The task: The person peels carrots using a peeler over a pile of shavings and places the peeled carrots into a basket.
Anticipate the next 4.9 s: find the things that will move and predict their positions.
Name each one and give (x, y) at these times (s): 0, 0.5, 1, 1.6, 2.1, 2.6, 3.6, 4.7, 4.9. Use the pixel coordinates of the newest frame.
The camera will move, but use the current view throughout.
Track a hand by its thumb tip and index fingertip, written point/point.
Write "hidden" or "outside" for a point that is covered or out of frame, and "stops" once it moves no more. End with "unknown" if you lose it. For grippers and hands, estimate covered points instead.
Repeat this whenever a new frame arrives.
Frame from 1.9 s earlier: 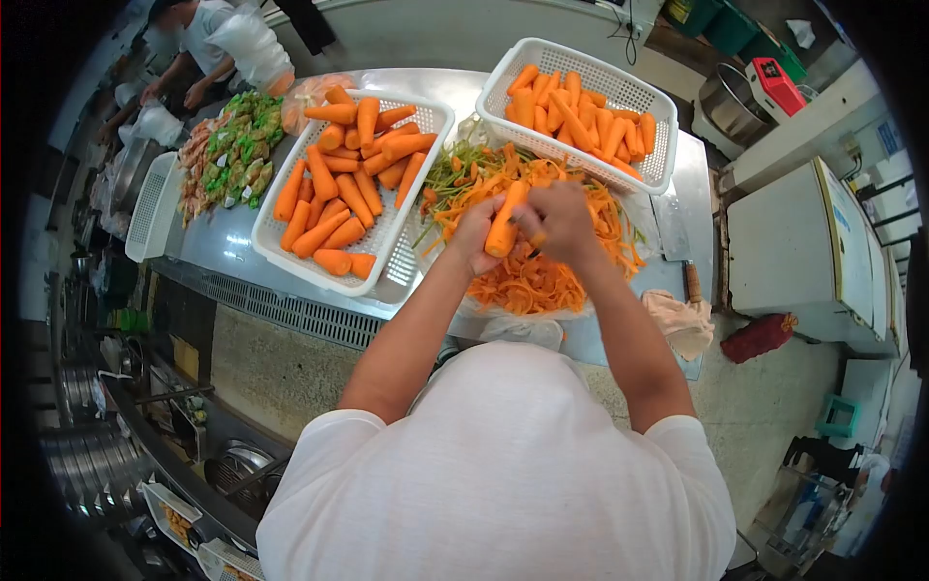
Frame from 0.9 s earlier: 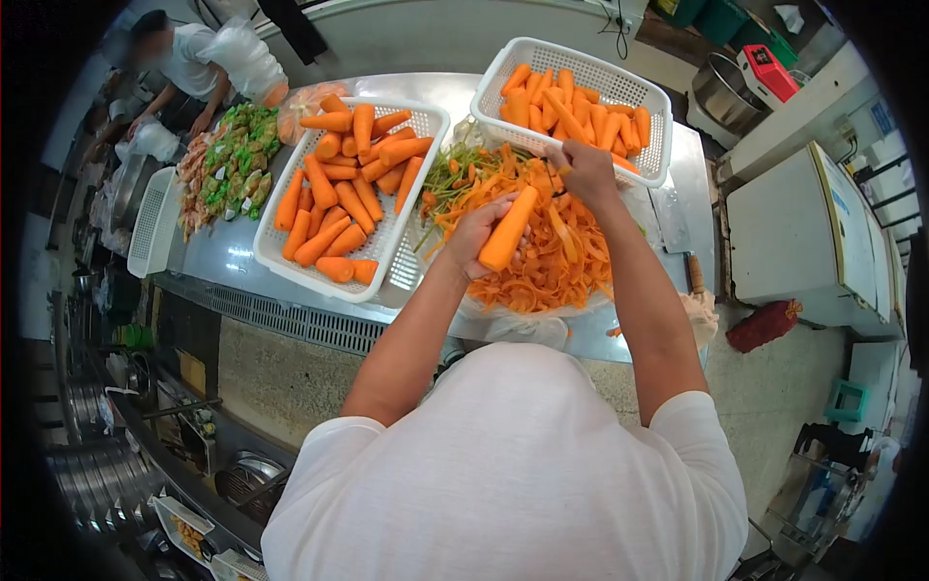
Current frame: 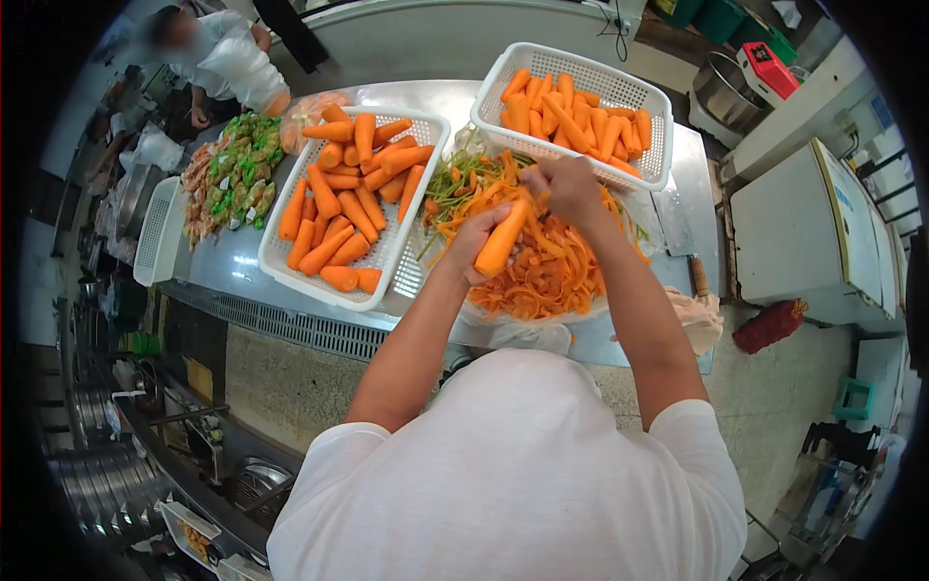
black-handled vegetable peeler: (540, 203) (536, 206) (537, 204) (560, 189) (555, 186) (521, 239) (616, 283) (576, 276) (570, 250)
slender orange carrot: (502, 238) (503, 240) (501, 240) (502, 240) (497, 242) (499, 250) (605, 104) stops
thick tapered orange carrot: (408, 157) (408, 157) (408, 157) (408, 157) (408, 157) (408, 157) (408, 157) (402, 223) (477, 244)
left hand: (503, 209)/(522, 211) (503, 208)/(521, 208) (504, 206)/(523, 208) (506, 210)/(525, 207) (502, 211)/(523, 207) (506, 211)/(526, 208) (461, 127)/(451, 111) (390, 192)/(411, 179) (474, 215)/(481, 208)
right hand: (525, 171)/(544, 177) (517, 177)/(539, 181) (521, 175)/(543, 179) (544, 167)/(562, 175) (544, 158)/(564, 167) (506, 211)/(524, 213) (623, 255)/(617, 276) (575, 247)/(575, 270) (568, 215)/(576, 234)

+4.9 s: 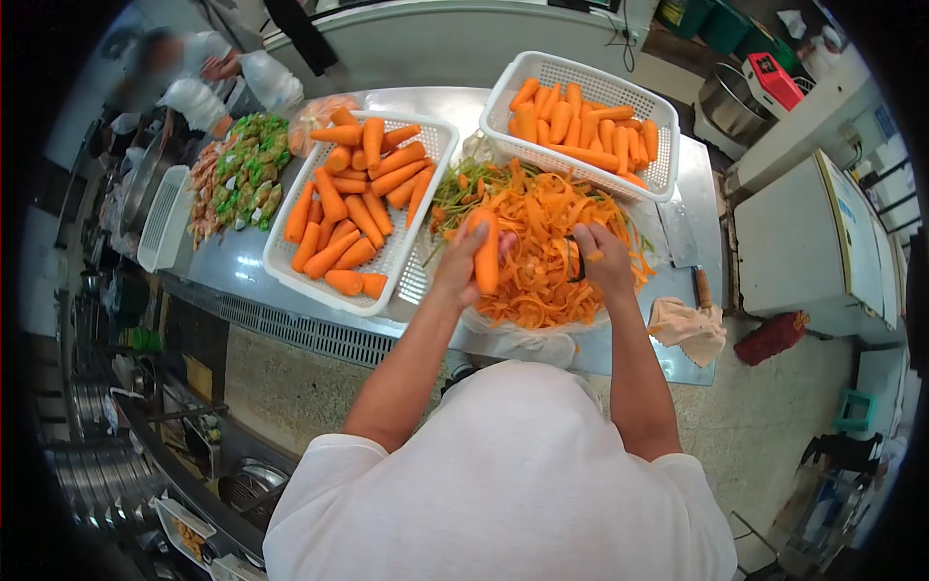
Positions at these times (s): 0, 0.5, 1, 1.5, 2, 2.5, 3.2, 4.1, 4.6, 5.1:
black-handled vegetable peeler: (576, 260) (564, 238) (555, 232) (554, 228) (550, 230) (548, 232) (532, 250) (532, 240) (550, 215) (568, 246)
thick tapered orange carrot: (485, 251) (528, 278) (529, 273) (527, 271) (525, 273) (522, 274) (509, 275) (511, 273) (436, 253) (468, 181)
left hand: (482, 223)/(489, 216) (517, 231)/(535, 249) (519, 229)/(533, 242) (517, 228)/(527, 238) (517, 230)/(528, 242) (521, 241)/(525, 244) (501, 233)/(517, 242) (501, 235)/(523, 249) (441, 215)/(485, 230) (449, 154)/(477, 152)
right hand: (576, 225)/(583, 244) (562, 206)/(572, 226) (550, 203)/(560, 222) (547, 201)/(560, 221) (549, 201)/(557, 222) (546, 201)/(555, 224) (531, 205)/(542, 226) (527, 208)/(541, 226) (547, 185)/(565, 206) (577, 220)/(579, 243)

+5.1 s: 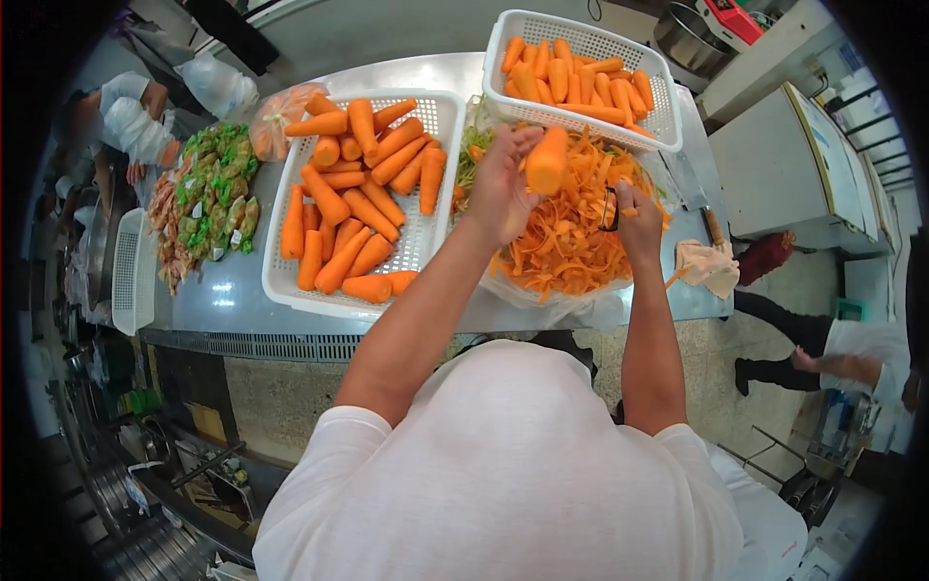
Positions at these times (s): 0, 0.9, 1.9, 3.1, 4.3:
black-handled vegetable peeler: (610, 209) (612, 164) (589, 187) (594, 160) (580, 175)
thick tapered orange carrot: (547, 160) (573, 217) (555, 210) (554, 219) (551, 225)
left hand: (498, 128)/(520, 122) (566, 192)/(590, 201) (551, 184)/(572, 184) (552, 186)/(575, 192) (550, 189)/(569, 191)
right hand: (618, 182)/(617, 204) (602, 138)/(611, 144) (573, 165)/(573, 143) (586, 134)/(590, 126) (568, 156)/(572, 143)

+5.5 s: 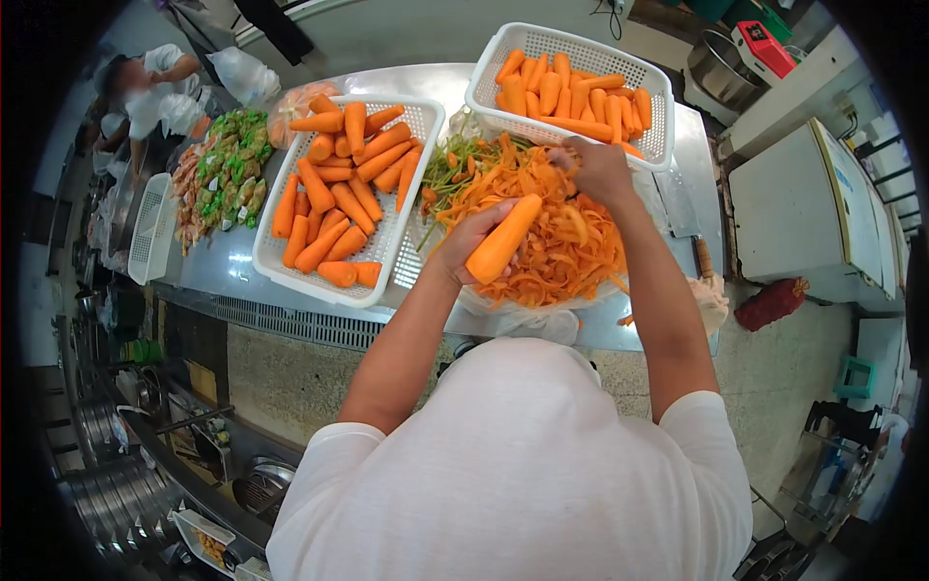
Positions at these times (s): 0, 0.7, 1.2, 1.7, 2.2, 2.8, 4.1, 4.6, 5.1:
black-handled vegetable peeler: (568, 177) (547, 224) (574, 202) (554, 230) (556, 234) (515, 212) (519, 212) (537, 205) (538, 212)
thick tapered orange carrot: (504, 240) (515, 233) (497, 247) (511, 260) (568, 110) (599, 93) stops
broad-ended orange carrot: (354, 126) (354, 126) (354, 126) (354, 126) (354, 126) (354, 126) (357, 125) (444, 206) (511, 248)
left hand: (504, 202)/(529, 216) (524, 245)/(520, 213) (490, 214)/(508, 202) (533, 235)/(538, 219) (555, 87)/(556, 83) (495, 211)/(499, 183) (368, 127)/(351, 113) (450, 190)/(448, 181) (513, 219)/(521, 220)
right hand: (552, 155)/(566, 148) (530, 198)/(542, 183) (569, 173)/(573, 181) (541, 204)/(554, 194) (549, 210)/(567, 215) (509, 190)/(530, 192) (508, 188)/(533, 191) (524, 180)/(537, 186) (529, 182)/(538, 191)

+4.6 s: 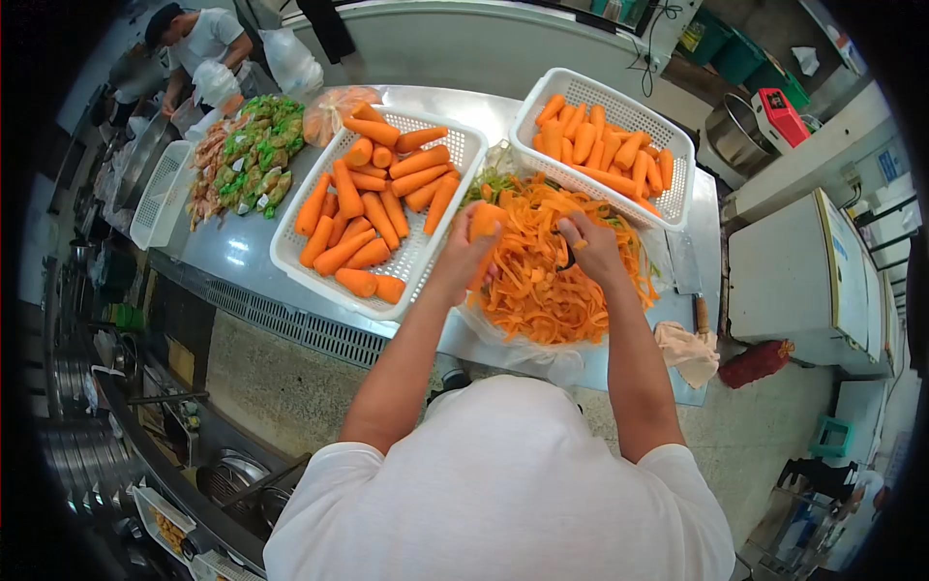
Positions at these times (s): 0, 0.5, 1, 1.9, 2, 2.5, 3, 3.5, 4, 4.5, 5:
black-handled vegetable peeler: (565, 250) (565, 256) (557, 250) (571, 239) (560, 249) (560, 255) (566, 253) (591, 249) (607, 256) (586, 229) (583, 228)
broad-ended orange carrot: (482, 237) (540, 288) (535, 283) (539, 276) (539, 274) (537, 275) (538, 274) (538, 271) (545, 237) (541, 271) (536, 259)
left hand: (493, 223)/(488, 213) (544, 260)/(548, 261) (539, 250)/(541, 255) (542, 240)/(547, 249) (544, 242)/(547, 248) (542, 239)/(547, 247) (538, 233)/(548, 246) (545, 238)/(546, 237) (530, 207)/(555, 223) (541, 240)/(558, 257) (532, 230)/(548, 238)
right hand: (558, 225)/(567, 232) (563, 227)/(567, 236) (557, 226)/(555, 232) (573, 208)/(575, 222) (572, 214)/(565, 227) (572, 215)/(570, 229) (567, 221)/(563, 224) (590, 218)/(591, 232) (613, 223)/(613, 232) (578, 208)/(581, 199) (577, 201)/(580, 197)

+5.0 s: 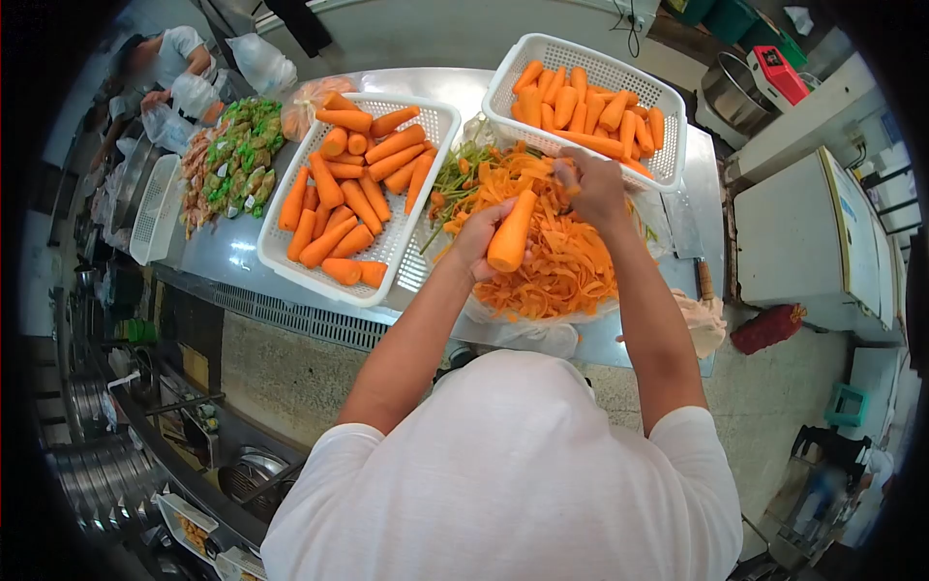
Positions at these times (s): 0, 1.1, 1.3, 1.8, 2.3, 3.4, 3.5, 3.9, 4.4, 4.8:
black-handled vegetable peeler: (563, 195) (562, 184) (522, 252) (521, 235) (551, 194) (514, 255) (540, 209) (528, 228) (559, 231) (561, 230)
broad-ended orange carrot: (512, 231) (512, 235) (513, 232) (511, 234) (510, 234) (504, 245) (505, 239) (502, 238) (527, 199) (582, 88)
left hand: (508, 201)/(526, 208) (516, 203)/(537, 203) (519, 197)/(535, 196) (514, 197)/(534, 195) (512, 208)/(533, 205) (505, 199)/(522, 198) (509, 208)/(530, 206) (510, 206)/(530, 206) (539, 162)/(543, 157) (487, 108)/(488, 115)
right hand: (552, 166)/(558, 162) (545, 169)/(551, 160) (513, 201)/(523, 184) (506, 207)/(512, 191) (542, 165)/(548, 160) (507, 210)/(515, 192) (527, 181)/(535, 172) (506, 212)/(513, 199) (559, 205)/(564, 216) (563, 202)/(567, 218)

